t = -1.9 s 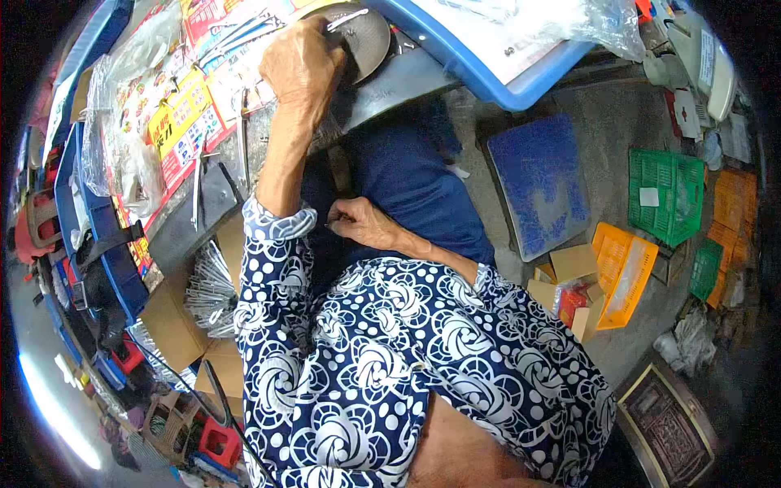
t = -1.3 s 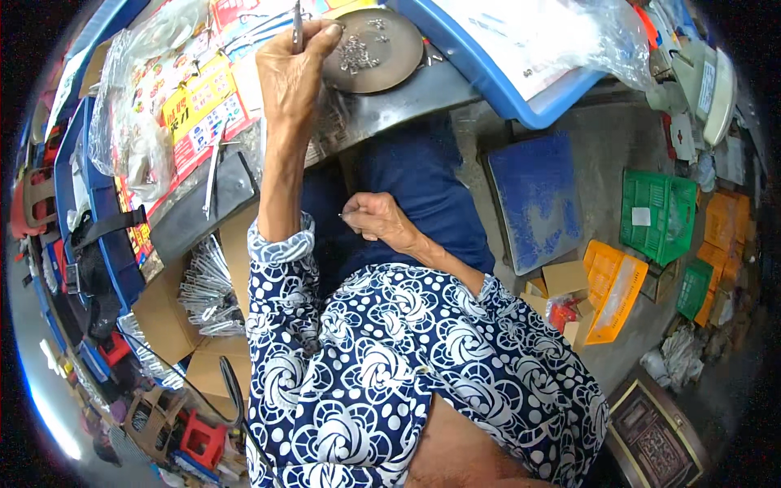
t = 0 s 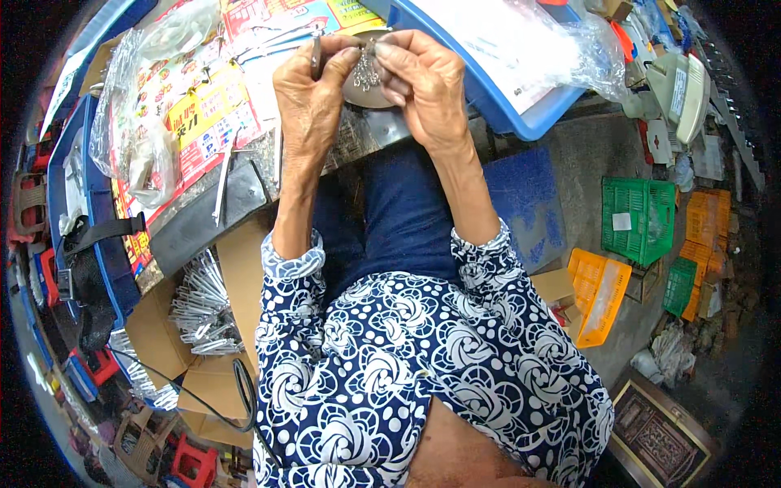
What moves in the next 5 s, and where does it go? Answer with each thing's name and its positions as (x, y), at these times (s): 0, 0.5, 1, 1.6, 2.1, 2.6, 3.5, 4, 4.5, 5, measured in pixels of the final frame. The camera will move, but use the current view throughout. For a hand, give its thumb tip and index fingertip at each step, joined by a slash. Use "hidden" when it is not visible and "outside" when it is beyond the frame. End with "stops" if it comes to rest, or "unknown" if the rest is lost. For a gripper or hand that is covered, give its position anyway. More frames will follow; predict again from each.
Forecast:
silver metal compass leg: (316, 57) (314, 54) (314, 49) (320, 51) (355, 59) (348, 55) (313, 82) (342, 94) (353, 73) (332, 61)
tiny metal pin: (372, 45) (371, 44) (391, 44) (401, 84) (383, 137) (364, 187) (360, 198) stops
left hand: (354, 53)/(357, 46) (352, 49)/(354, 42) (347, 47)/(345, 47) (337, 57)/(332, 56) (354, 61)/(352, 50) (346, 66)/(346, 52) (321, 81)/(322, 73) (330, 98)/(338, 77) (344, 85)/(347, 62) (324, 75)/(326, 56)
right hand: (386, 49)/(377, 46) (382, 49)/(376, 46) (398, 50)/(394, 48) (408, 91)/(404, 88) (388, 142)/(384, 141) (368, 193)/(368, 191) (367, 203)/(371, 199) stops

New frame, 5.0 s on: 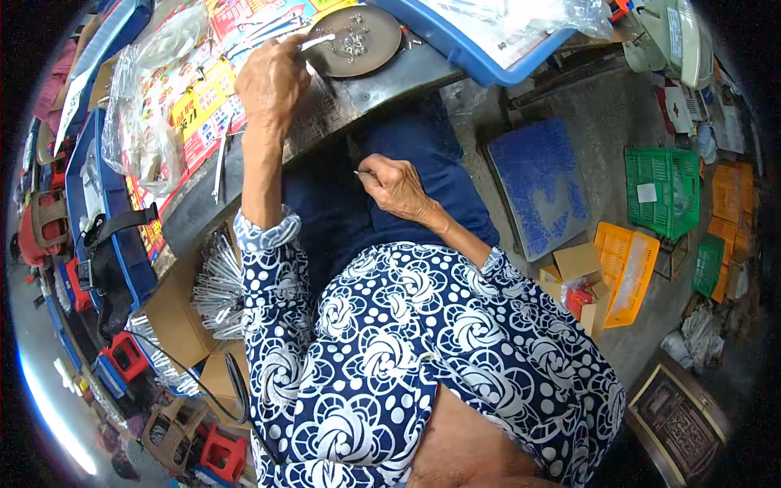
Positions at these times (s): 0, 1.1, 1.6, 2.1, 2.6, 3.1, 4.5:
silver metal compass leg: (310, 44) (301, 46) (339, 46) (306, 44) (339, 40) (350, 39) (267, 75)
tiny metal pin: (356, 172) (363, 173) (362, 175) (361, 177) (362, 177) (362, 177) (302, 60)
left hand: (304, 58)/(303, 40) (301, 57)/(303, 39) (320, 64)/(330, 39) (300, 56)/(304, 40) (330, 64)/(325, 39) (339, 60)/(337, 39) (288, 61)/(300, 53)
right hand: (364, 175)/(368, 172) (374, 175)/(376, 173) (371, 177)/(372, 175) (372, 178)/(373, 176) (372, 178)/(373, 176) (372, 178)/(373, 177) (309, 62)/(307, 65)

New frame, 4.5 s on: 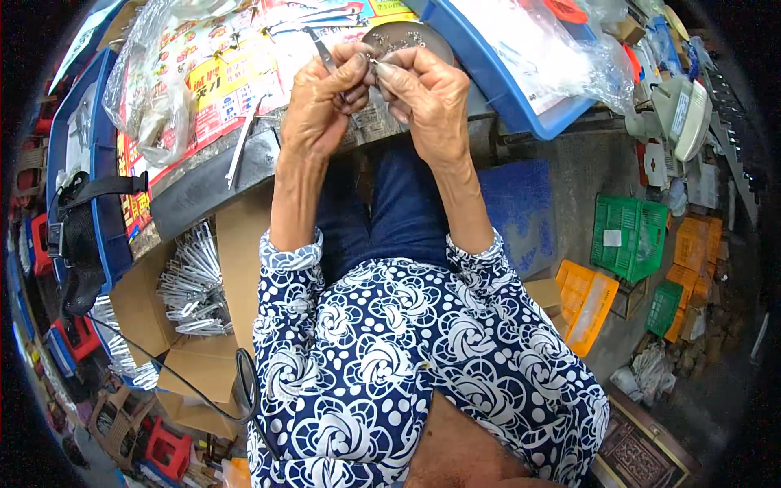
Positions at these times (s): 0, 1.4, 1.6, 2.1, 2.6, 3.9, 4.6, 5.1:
silver metal compass leg: (330, 65) (342, 73) (348, 100) (345, 101) (349, 104) (364, 91) stops
tiny metal pin: (373, 62) (384, 61) (374, 60) (374, 80) (362, 88) hidden hidden hidden
left hand: (358, 58)/(370, 54) (376, 65)/(379, 59) (359, 63)/(364, 63) (333, 71)/(365, 58) (339, 85)/(358, 65) (365, 104)/(364, 78) (369, 99)/(358, 93) (365, 100)/(354, 97)
right hand: (385, 68)/(378, 69) (392, 65)/(390, 65) (389, 59)/(390, 59) (388, 79)/(385, 77) (375, 88)/(371, 87) (383, 79)/(378, 85) (372, 83)/(369, 85) (363, 87)/(366, 92)

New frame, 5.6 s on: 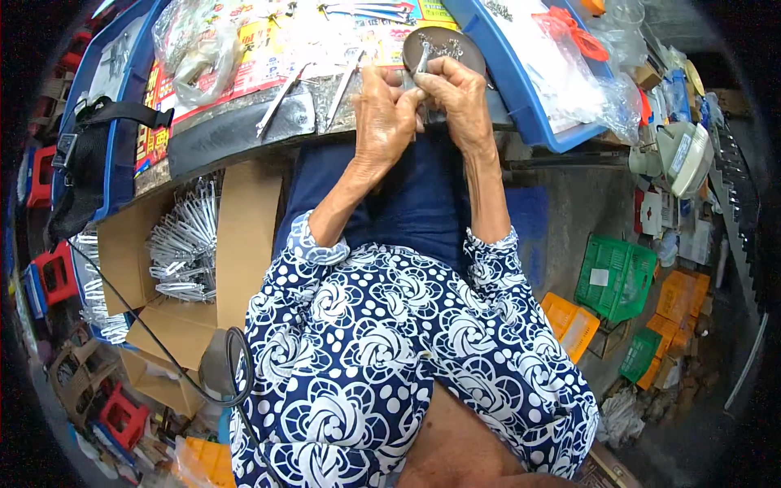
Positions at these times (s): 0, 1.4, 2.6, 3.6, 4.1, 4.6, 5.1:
silver metal compass leg: (420, 76) (408, 115) (410, 109) (427, 119) (428, 123) (416, 119) (413, 120)
silver compass leg with threaded cross rod: (342, 91) (362, 49) (374, 97) (419, 114) (414, 110) (395, 99) (392, 95)
left hand: (420, 89)/(398, 84) (356, 61)/(346, 57) (386, 77)/(389, 72) (418, 93)/(418, 88) (419, 107)/(409, 100) (405, 103)/(396, 97) (401, 101)/(395, 96)
right hand: (422, 76)/(421, 79) (413, 97)/(412, 97) (423, 83)/(409, 78) (440, 95)/(422, 84) (439, 99)/(419, 81) (426, 95)/(411, 82) (426, 97)/(410, 87)

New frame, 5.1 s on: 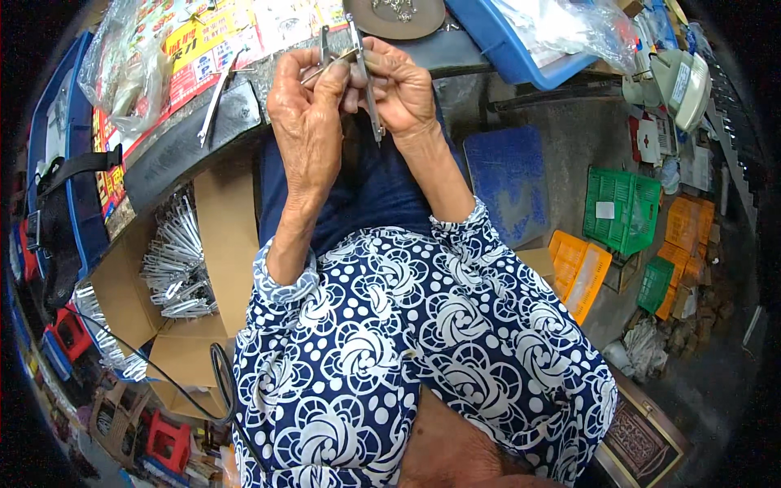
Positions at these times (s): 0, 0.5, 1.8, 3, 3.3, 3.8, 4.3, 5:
silver metal compass leg: (367, 81) (360, 91) (348, 94) (404, 132) (407, 138) (385, 122) (367, 112) (381, 169)
silver compass leg with threaded cross rod: (325, 61) (317, 70) (317, 80) (361, 131) (366, 140) (346, 125) (354, 114) (366, 167)
left hand: (343, 64)/(335, 60) (333, 70)/(328, 67) (329, 85)/(321, 79) (365, 108)/(363, 92) (368, 110)/(361, 93) (349, 96)/(344, 84) (357, 89)/(354, 84) (377, 166)/(368, 139)
right hand: (376, 52)/(356, 45) (366, 55)/(347, 50) (359, 66)/(340, 60) (410, 109)/(399, 98) (412, 119)/(403, 110) (384, 100)/(377, 96) (369, 92)/(367, 92) (383, 146)/(379, 141)

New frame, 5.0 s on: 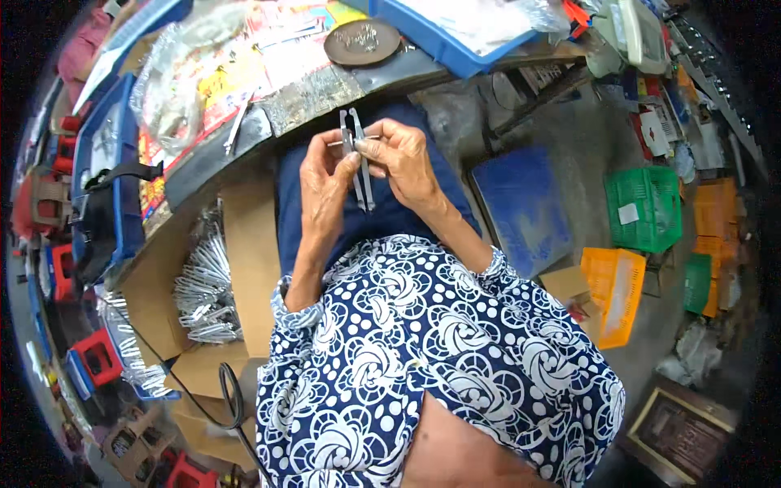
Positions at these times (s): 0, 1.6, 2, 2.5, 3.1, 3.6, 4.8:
silver metal compass leg: (364, 161) (354, 182) (354, 183) (357, 181) (363, 183) (362, 187) (355, 183)
silver compass leg with threaded cross rod: (351, 161) (340, 184) (341, 186) stops
left hand: (358, 156)/(351, 140) (343, 172)/(348, 176) (342, 173)/(347, 179) (341, 168)/(345, 169) (343, 173)/(344, 164) (344, 173)/(344, 165) (338, 169)/(341, 162)
right hand: (361, 142)/(360, 141) (357, 168)/(349, 164) (355, 169)/(349, 167) (356, 166)/(352, 160) (358, 171)/(355, 164) (357, 175)/(358, 168) (354, 171)/(348, 167)

